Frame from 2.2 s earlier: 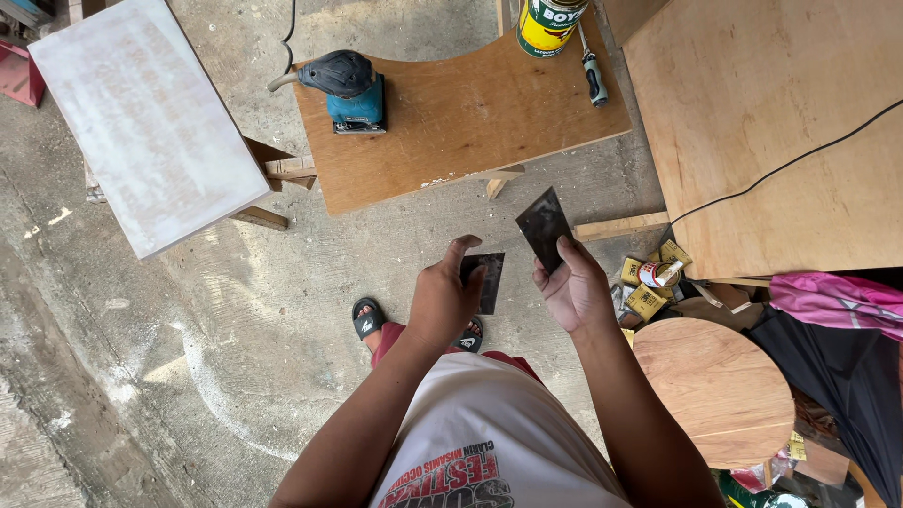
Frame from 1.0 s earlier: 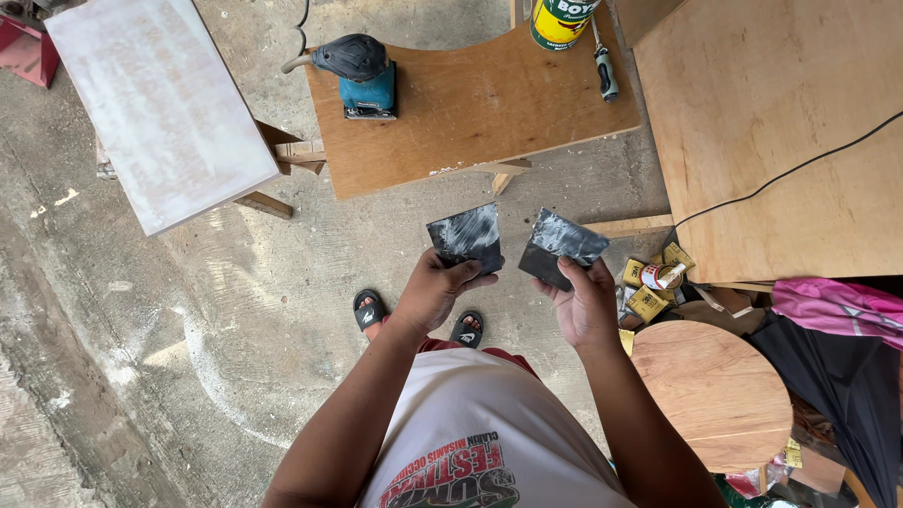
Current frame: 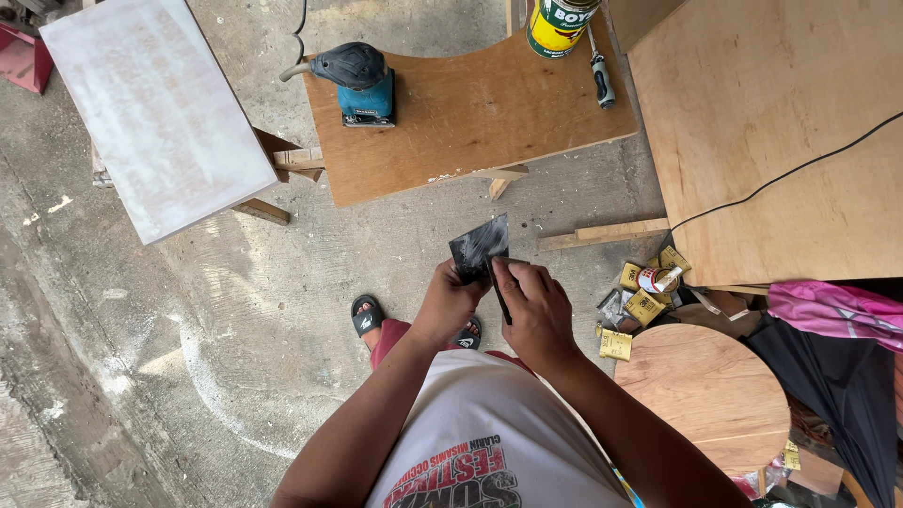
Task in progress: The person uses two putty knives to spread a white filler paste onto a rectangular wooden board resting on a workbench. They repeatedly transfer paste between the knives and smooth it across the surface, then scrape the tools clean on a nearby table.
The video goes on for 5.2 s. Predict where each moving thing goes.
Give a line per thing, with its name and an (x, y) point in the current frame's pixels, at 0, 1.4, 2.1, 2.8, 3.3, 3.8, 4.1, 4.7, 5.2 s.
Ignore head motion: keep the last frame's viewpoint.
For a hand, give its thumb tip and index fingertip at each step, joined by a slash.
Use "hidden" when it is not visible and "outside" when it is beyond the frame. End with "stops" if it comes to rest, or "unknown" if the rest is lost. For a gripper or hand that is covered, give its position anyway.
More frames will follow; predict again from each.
dark metal putty knife blade: (480, 250) (478, 258) (480, 262) (476, 256) (461, 215) (467, 123) (476, 129) (471, 114) (471, 116)
dark metal putty knife blade: (499, 289) (495, 302) (496, 300) (501, 269) (515, 215) (501, 141) hidden hidden hidden
left hand: (491, 276)/(495, 271) (490, 285)/(489, 287) (488, 282)/(490, 285) (480, 270)/(476, 256) (462, 224)/(456, 210) (463, 126)/(452, 137) (473, 126)/(465, 157) (466, 116)/(467, 146) (468, 118)/(468, 148)
right hand: (509, 293)/(491, 257) (498, 290)/(470, 267) (493, 289)/(475, 269) (511, 274)/(489, 233) (530, 235)/(510, 192) (518, 158)/(502, 128) (504, 157)/(493, 134) (498, 142)/(490, 131) (499, 138)/(495, 135)

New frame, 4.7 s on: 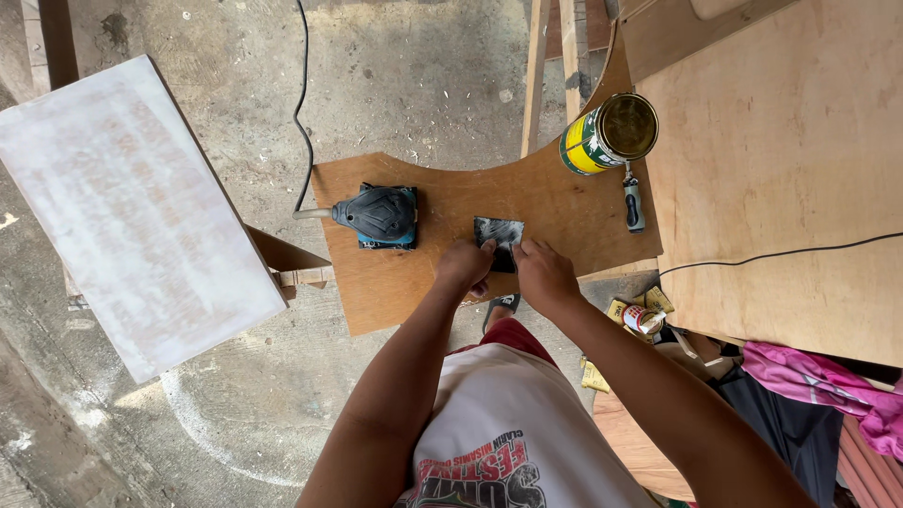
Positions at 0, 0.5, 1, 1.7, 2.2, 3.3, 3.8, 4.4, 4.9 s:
right hand: (522, 266)/(513, 250) (523, 262)/(518, 253) (525, 259)/(516, 250) (534, 239)/(527, 238) (523, 237)/(520, 237) (523, 250)/(519, 248) (523, 254)/(518, 244) (520, 238)/(519, 240) (515, 232)/(515, 235)

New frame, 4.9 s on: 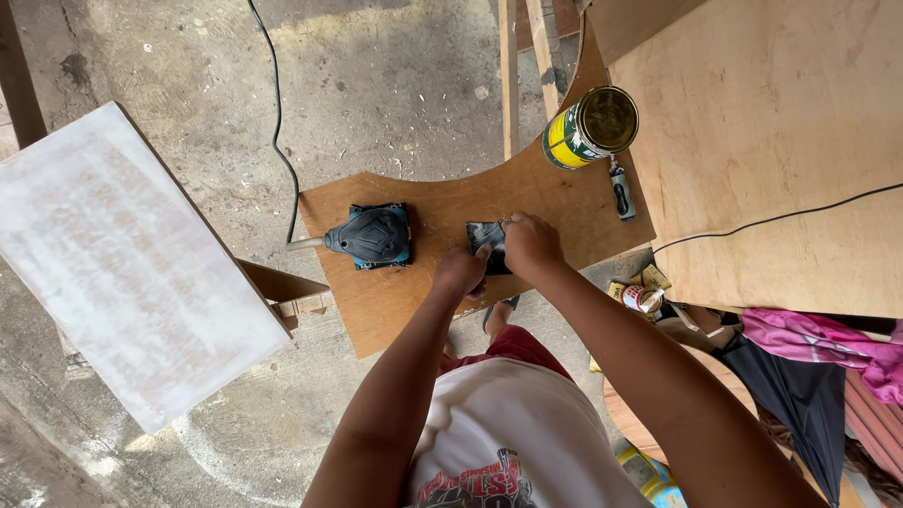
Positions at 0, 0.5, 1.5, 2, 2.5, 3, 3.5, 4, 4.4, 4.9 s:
left hand: (484, 248)/(489, 283) (504, 257)/(522, 284) (504, 259)/(520, 290) (508, 258)/(522, 292) (506, 259)/(523, 294) (506, 260)/(522, 295) (507, 259)/(523, 293) (507, 259)/(523, 293) (508, 260)/(515, 292) (512, 262)/(511, 289)
right hand: (509, 234)/(509, 236) (516, 249)/(513, 242) (522, 242)/(518, 240) (524, 246)/(521, 242) (528, 239)/(526, 239) (521, 239)/(520, 239) (519, 232)/(520, 235) (519, 235)/(516, 231) (517, 242)/(515, 238) (519, 233)/(503, 217)

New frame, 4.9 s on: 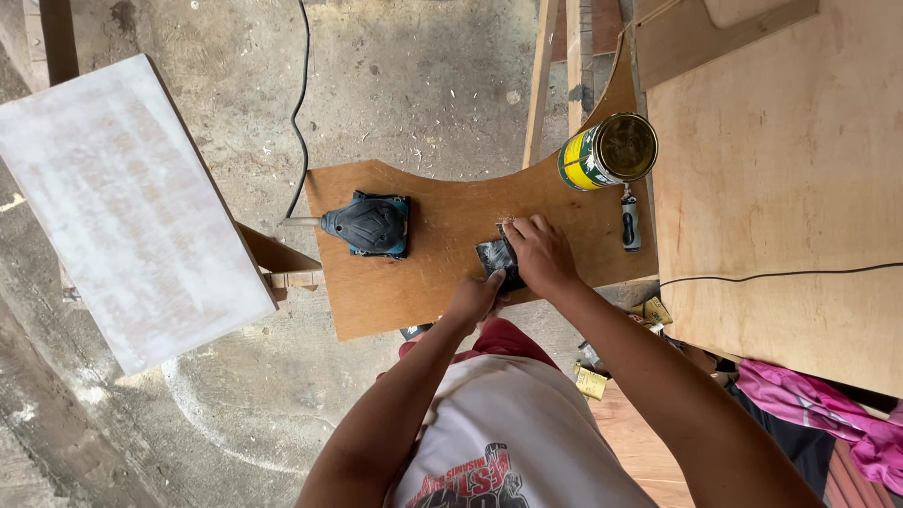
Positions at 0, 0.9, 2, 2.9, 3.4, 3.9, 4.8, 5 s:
dark metal putty knife blade: (499, 264) (452, 296) (465, 249) (430, 310) (441, 281) (484, 250) stops
dark metal putty knife blade: hidden (487, 150) (554, 229) (510, 179) (554, 245) (535, 247) hidden hidden
left hand: (506, 273)/(502, 299) (437, 302)/(430, 300) (447, 249)/(447, 248) (408, 297)/(411, 302) (425, 274)/(428, 280) (469, 247)/(461, 243) (476, 243)/(460, 248) (476, 244)/(461, 250)
right hand: (518, 245)/(505, 227) (508, 170)/(490, 143) (562, 235)/(566, 225) (524, 206)/(514, 195) (576, 260)/(570, 258) (547, 263)/(530, 233) (512, 255)/(501, 240) (517, 256)/(504, 239)

